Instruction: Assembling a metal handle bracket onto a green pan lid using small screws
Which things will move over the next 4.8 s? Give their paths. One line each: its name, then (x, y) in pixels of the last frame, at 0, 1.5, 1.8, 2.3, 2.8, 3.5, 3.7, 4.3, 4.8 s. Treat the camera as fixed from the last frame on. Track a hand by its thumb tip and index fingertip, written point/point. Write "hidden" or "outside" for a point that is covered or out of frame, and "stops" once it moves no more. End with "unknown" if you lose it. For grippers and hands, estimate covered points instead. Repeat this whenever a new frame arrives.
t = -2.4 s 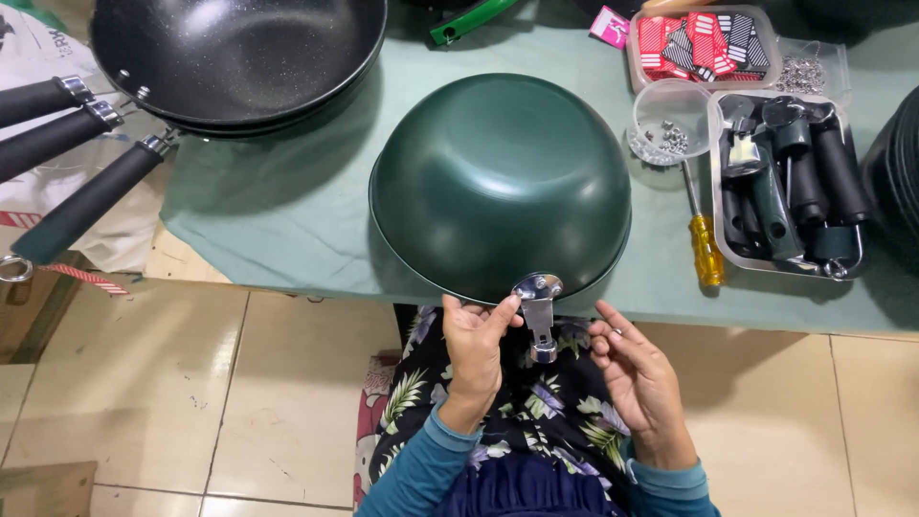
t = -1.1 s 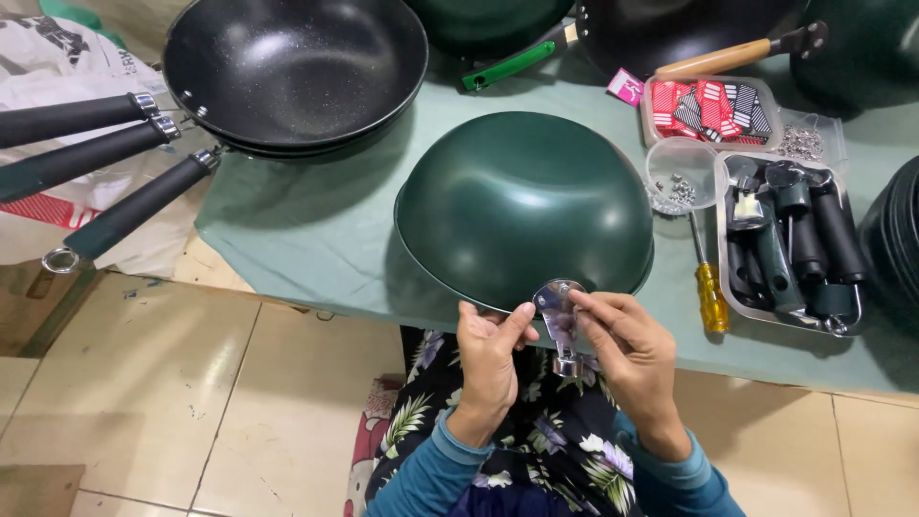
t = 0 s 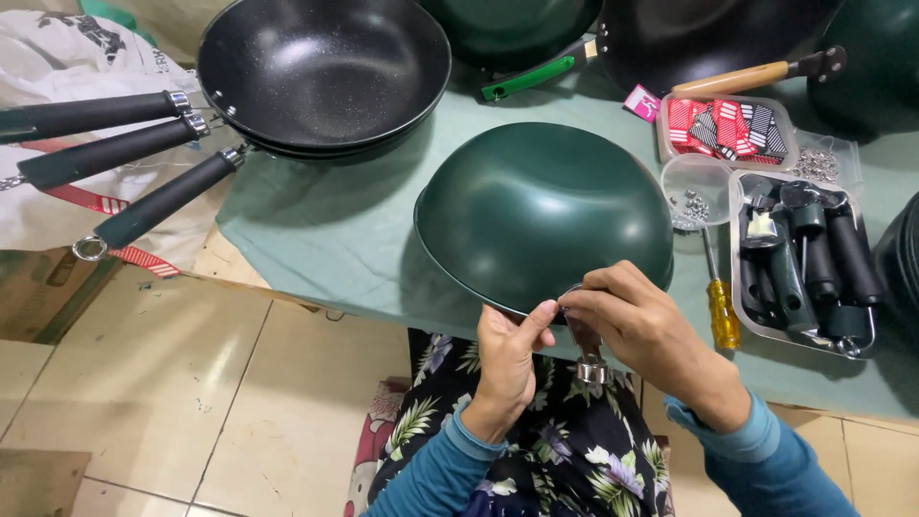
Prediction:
right hand: (576, 300)/(569, 297) (598, 311)/(586, 314) (589, 320)/(583, 320) (564, 308)/(564, 300) (563, 304)/(565, 300) (566, 303)/(565, 294) (575, 297)/(566, 303) (579, 299)/(564, 306) (570, 304)/(558, 298)

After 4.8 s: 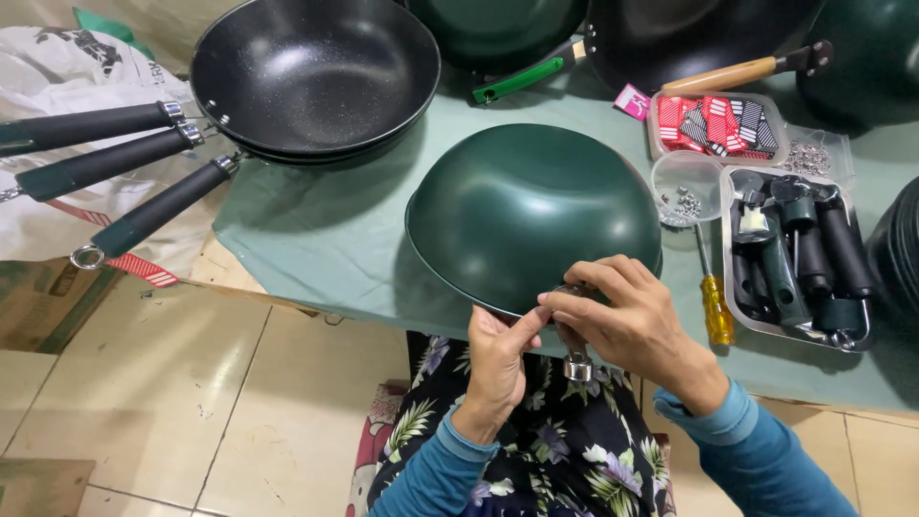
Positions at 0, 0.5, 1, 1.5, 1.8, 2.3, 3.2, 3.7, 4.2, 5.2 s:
green pan with black interior: (533, 220) (533, 221) (533, 221) (532, 222) (529, 222) (528, 223) (519, 223) (519, 223) (518, 224) (541, 282)
metal handle bracket: (574, 345) (572, 342) (570, 330) (568, 330) (567, 332) (569, 352) (533, 333) (528, 328) (529, 330) (558, 403)
green patterned cloth: hidden hidden hidden hidden hidden hidden hidden hidden (683, 301) (773, 382)
left hand: (551, 303)/(516, 278) (542, 305)/(512, 280) (540, 309)/(509, 276) (539, 311)/(508, 275) (539, 312)/(508, 278) (537, 313)/(511, 283) (509, 317)/(488, 304) (503, 311)/(478, 296) (504, 311)/(481, 300) (455, 388)/(464, 360)
right hand: (557, 304)/(545, 299) (557, 308)/(549, 292) (613, 308)/(560, 310) (601, 304)/(557, 305) (584, 304)/(554, 305) (552, 307)/(543, 312) (603, 323)/(611, 307) (546, 308)/(565, 277) (659, 315)/(682, 320) (669, 299)/(678, 264)

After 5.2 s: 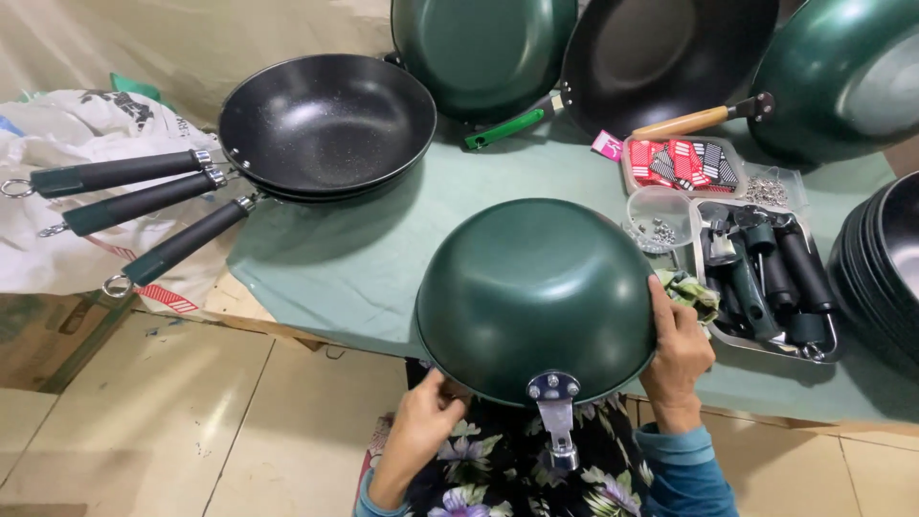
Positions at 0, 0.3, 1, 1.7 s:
green pan with black interior: (536, 302) (558, 325) (545, 272) (527, 255)
metal handle bracket: (557, 416) (565, 447) (407, 267) (396, 207)
left hand: (459, 404)/(467, 378) (456, 369)/(418, 320) (432, 339)/(427, 316) (451, 321)/(442, 325)
right hand: (655, 315)/(659, 281) (691, 324)/(685, 284) (659, 238)/(666, 229) (634, 261)/(647, 232)

